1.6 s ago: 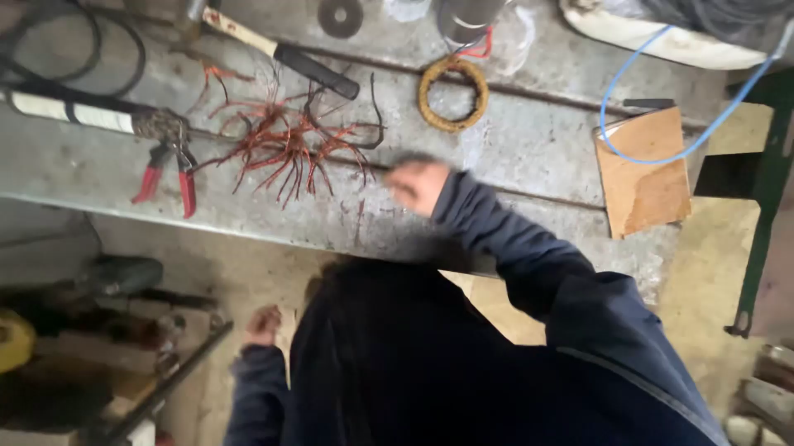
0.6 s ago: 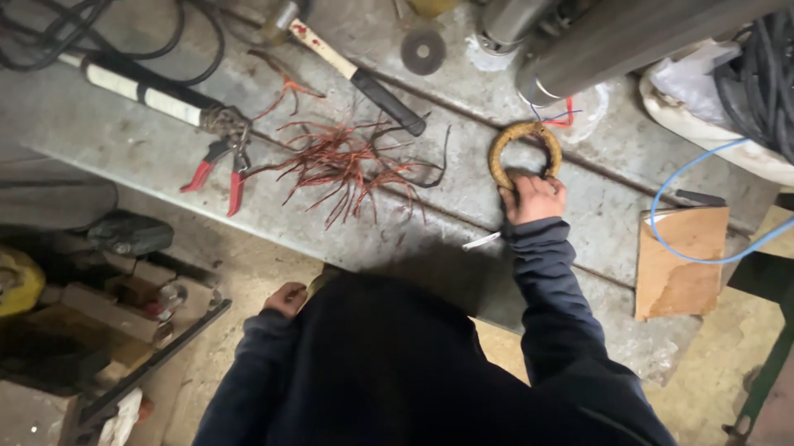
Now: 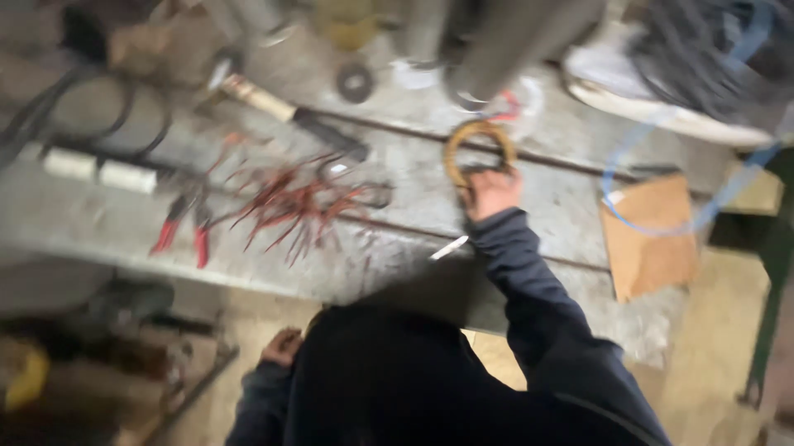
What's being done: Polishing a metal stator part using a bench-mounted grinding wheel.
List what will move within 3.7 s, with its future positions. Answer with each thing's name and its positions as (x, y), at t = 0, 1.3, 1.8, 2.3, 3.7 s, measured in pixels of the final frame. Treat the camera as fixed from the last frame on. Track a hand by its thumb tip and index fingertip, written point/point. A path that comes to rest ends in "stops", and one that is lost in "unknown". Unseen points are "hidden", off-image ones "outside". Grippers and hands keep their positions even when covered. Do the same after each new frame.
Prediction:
left hand: (303, 334)/(302, 326) (306, 326)/(305, 318) (307, 318)/(307, 310) (317, 327)/(313, 320) outside

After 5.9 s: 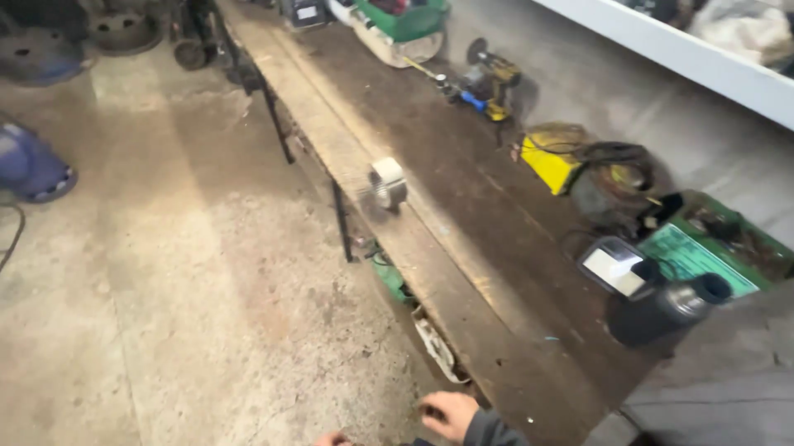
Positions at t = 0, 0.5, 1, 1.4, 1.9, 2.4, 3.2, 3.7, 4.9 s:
cylindrical slotted metal stator core: (388, 182) (388, 182) (386, 183) (366, 168) (373, 171) (357, 158) (270, 39) (247, 22) outside
right hand: (425, 422)/(422, 407) (363, 250)/(371, 226) (371, 179)/(397, 162) (356, 157)/(373, 137) (360, 133)/(369, 146) (337, 116)/(354, 128) (251, 6)/(263, 18) outside/(243, 2) outside

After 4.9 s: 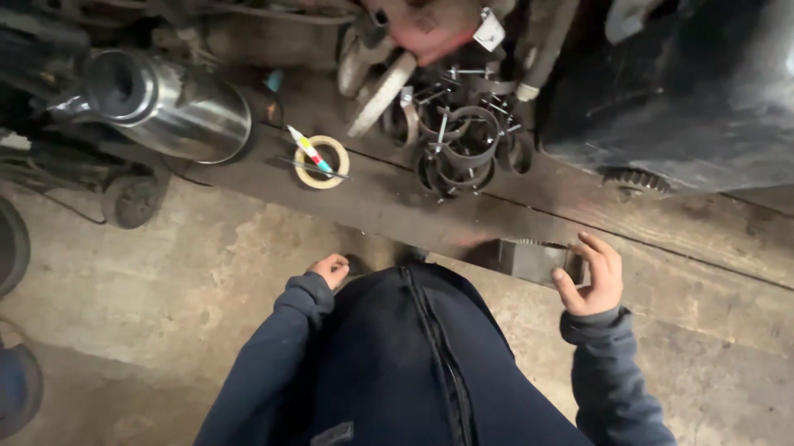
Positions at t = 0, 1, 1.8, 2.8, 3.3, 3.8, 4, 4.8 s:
cylindrical slotted metal stator core: (541, 261) (456, 259) (262, 361) outside outside outside outside outside
left hand: (348, 266)/(347, 261) (377, 269)/(375, 249) (252, 342)/(275, 328) outside outside outside outside outside
right hand: (557, 269)/(576, 246) (474, 267)/(477, 238) (257, 381)/(217, 363) outside outside outside outside outside

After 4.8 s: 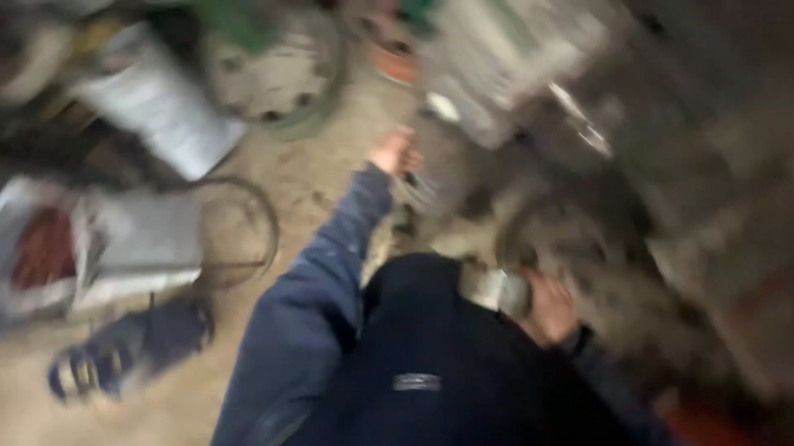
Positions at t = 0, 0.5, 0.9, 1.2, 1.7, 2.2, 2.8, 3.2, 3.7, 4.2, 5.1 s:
cylindrical slotted metal stator core: (495, 291) (484, 278) (474, 259) (496, 226) (485, 211) (525, 213) (523, 191) (528, 184) (520, 178) (509, 168) (524, 194)
left hand: (402, 134)/(412, 134) (420, 93)/(413, 127) (422, 117)/(429, 138) (452, 203)/(475, 194) (474, 198)/(483, 177) (519, 210)/(522, 181) (533, 169)/(534, 153) (536, 162)/(538, 144) (508, 161)/(507, 142) (492, 156)/(486, 134) (511, 213)/(508, 203)
right hand: (510, 310)/(526, 270) (495, 300)/(515, 269) (481, 281)/(511, 250) (498, 249)/(533, 225) (509, 245)/(517, 213) (546, 242)/(538, 202) (546, 213)/(543, 190) (554, 203)/(547, 179) (548, 185)/(541, 161) (537, 171)/(521, 149) (557, 204)/(523, 157)

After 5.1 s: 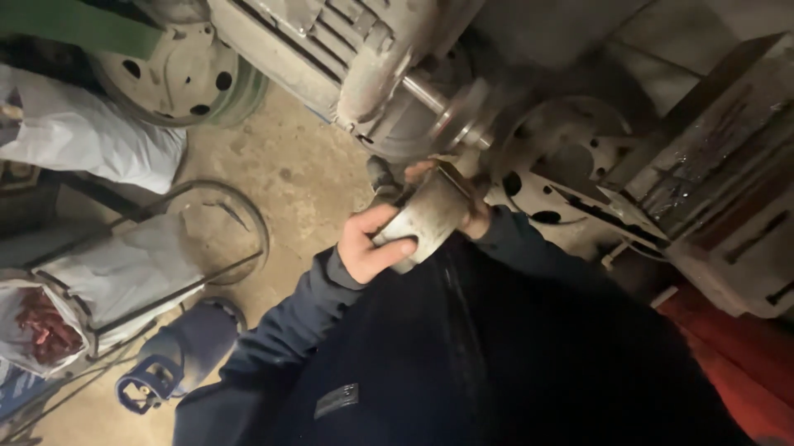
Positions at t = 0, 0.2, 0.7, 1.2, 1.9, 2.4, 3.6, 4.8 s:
cylindrical slotted metal stator core: (426, 216) (428, 207) (421, 200) (398, 184) (418, 190) (419, 187) (425, 186) (408, 180)
left hand: (410, 246)/(410, 230) (423, 232)/(422, 212) (424, 240)/(418, 210) (403, 228)/(396, 190) (422, 233)/(414, 199) (424, 227)/(414, 194) (430, 223)/(420, 191) (414, 210)/(404, 178)
right hand: (460, 223)/(426, 162) (474, 197)/(422, 162) (469, 190)/(420, 157) (446, 172)/(411, 144) (465, 183)/(420, 155) (466, 176)/(419, 155) (471, 176)/(422, 159) (458, 165)/(414, 154)

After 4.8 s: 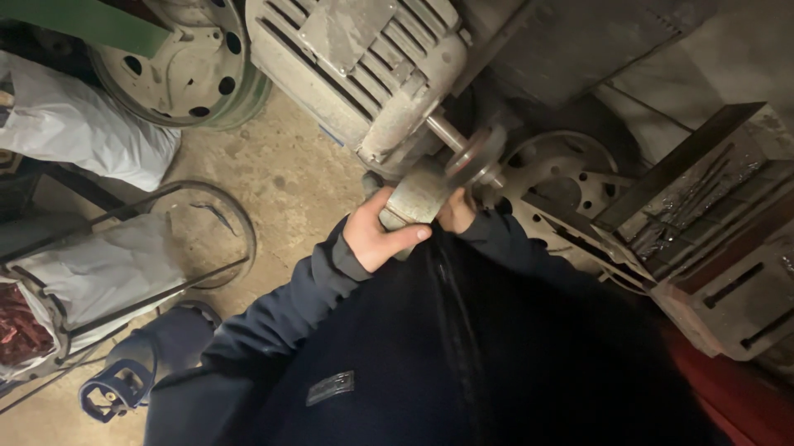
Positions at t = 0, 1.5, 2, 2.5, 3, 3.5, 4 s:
cylindrical slotted metal stator core: (416, 201) (421, 195) (427, 196) (442, 202) (434, 193) (426, 190) (443, 196)
left hand: (425, 233)/(416, 201) (434, 224)/(426, 194) (441, 224)/(432, 193) (456, 230)/(447, 199) (446, 218)/(439, 189) (440, 214)/(433, 186) (458, 220)/(449, 189)
right hand: (463, 189)/(419, 174) (466, 186)/(434, 169) (473, 187)/(437, 169) (487, 192)/(441, 172) (480, 184)/(444, 166) (464, 182)/(436, 175) (484, 187)/(452, 168)

